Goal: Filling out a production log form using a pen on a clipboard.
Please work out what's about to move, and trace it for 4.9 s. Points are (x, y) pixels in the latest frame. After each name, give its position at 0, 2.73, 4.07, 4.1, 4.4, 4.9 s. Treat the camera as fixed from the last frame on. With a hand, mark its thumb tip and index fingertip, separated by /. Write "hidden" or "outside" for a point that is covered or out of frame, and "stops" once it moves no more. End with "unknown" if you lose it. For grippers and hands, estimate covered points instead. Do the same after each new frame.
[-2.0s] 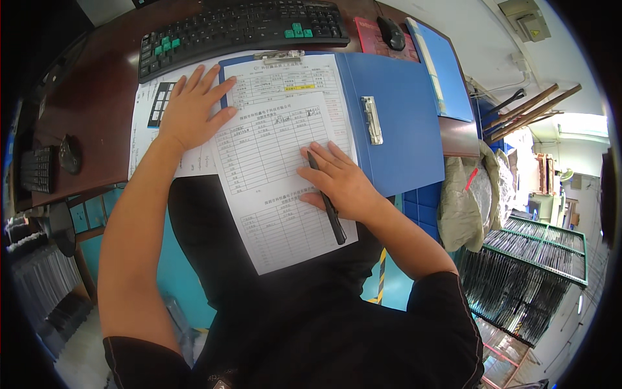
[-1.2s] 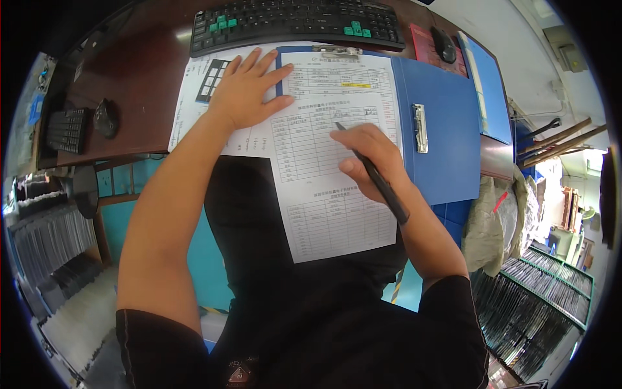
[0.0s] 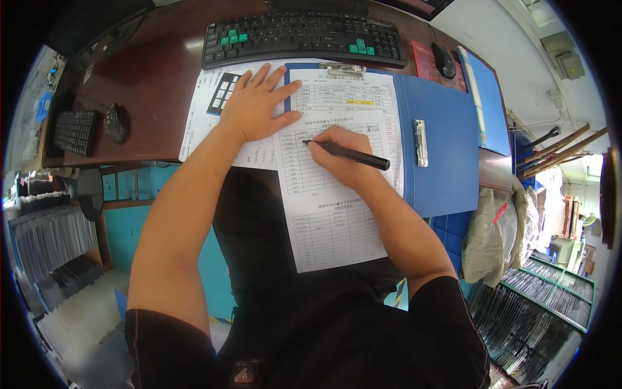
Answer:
black pen: hidden (351, 151) (416, 148) stops

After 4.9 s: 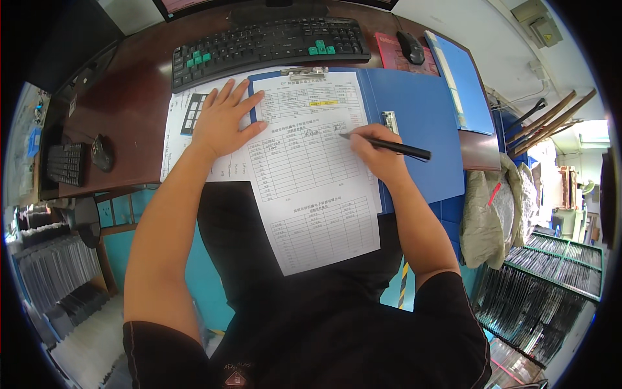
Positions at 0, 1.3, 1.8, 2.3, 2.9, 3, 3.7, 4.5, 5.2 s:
black pen: (388, 145) (449, 254) (434, 246) (392, 218) (343, 145) (339, 140) (327, 133) (349, 127) (347, 128)
production log form: (316, 195) (436, 175) (359, 187) (317, 167) (317, 173) stops
clipped stack of documents with drawings: (309, 98) (317, 148) (252, 40) stops
left hand: (261, 123)/(259, 94) (257, 192)/(285, 137) (221, 70)/(230, 76) (229, 78)/(241, 81) (239, 85)/(248, 92) (239, 85)/(248, 92) (240, 86)/(246, 102) stops
right hand: (352, 139)/(352, 136) (438, 232)/(444, 229) (415, 225)/(422, 219) (375, 201)/(384, 193) (310, 139)/(313, 123) (304, 135)/(307, 122) (294, 135)/(296, 131) (317, 126)/(319, 122) (316, 127)/(318, 126)

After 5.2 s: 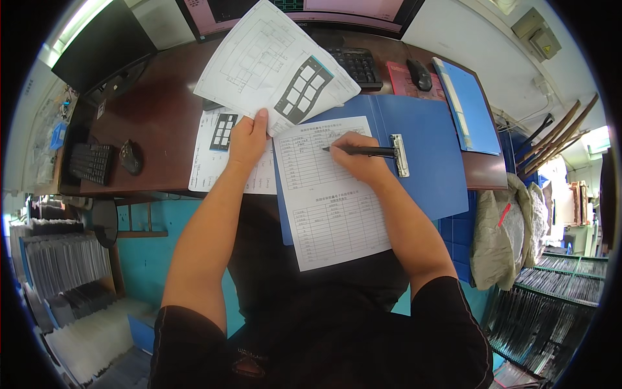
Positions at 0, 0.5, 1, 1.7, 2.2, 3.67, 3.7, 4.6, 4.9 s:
black pen: (361, 151) (377, 150) (372, 150) (377, 148) (377, 149) (342, 162) stops
right hand: (333, 150)/(335, 148) (347, 143)/(349, 142) (345, 148)/(347, 147) (347, 147)/(350, 146) (350, 147)/(352, 147) (312, 161)/(314, 155) stops

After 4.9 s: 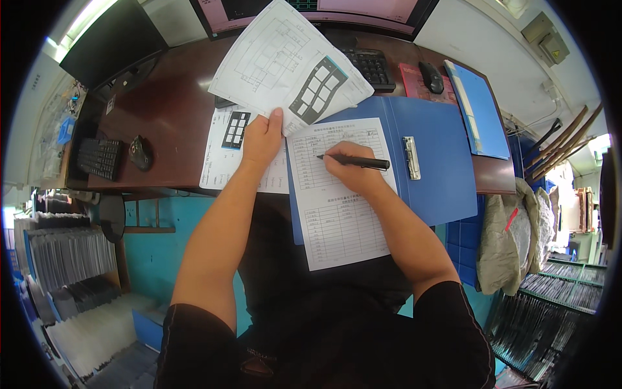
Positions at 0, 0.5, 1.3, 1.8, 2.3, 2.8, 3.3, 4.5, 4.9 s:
black pen: (355, 161) (357, 159) (372, 157) (375, 157) (388, 157) (387, 157) (390, 156) (393, 162) (399, 160)
right hand: (325, 160)/(327, 157) (329, 158)/(331, 157) (346, 156)/(347, 152) (348, 154)/(349, 152) (360, 153)/(362, 152) (359, 153)/(361, 152) (361, 153)/(363, 152) (366, 156)/(367, 152) (369, 154)/(370, 151)

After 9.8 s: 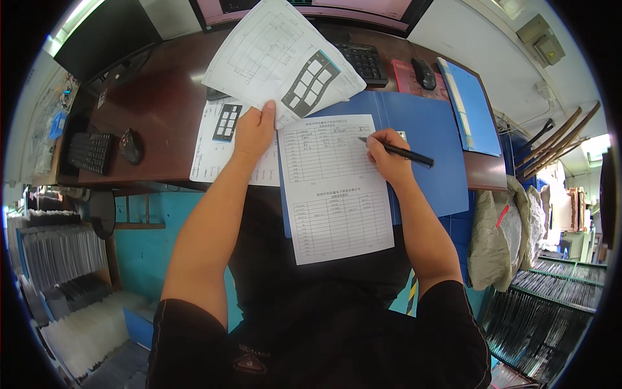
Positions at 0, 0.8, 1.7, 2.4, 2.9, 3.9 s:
black pen: (398, 151) (354, 168) (344, 158) (346, 158) (348, 156) (352, 155)
right hand: (368, 142)/(368, 142) (324, 164)/(324, 154) (315, 156)/(317, 151) (316, 155)/(317, 151) (320, 154)/(321, 152) (324, 152)/(325, 152)

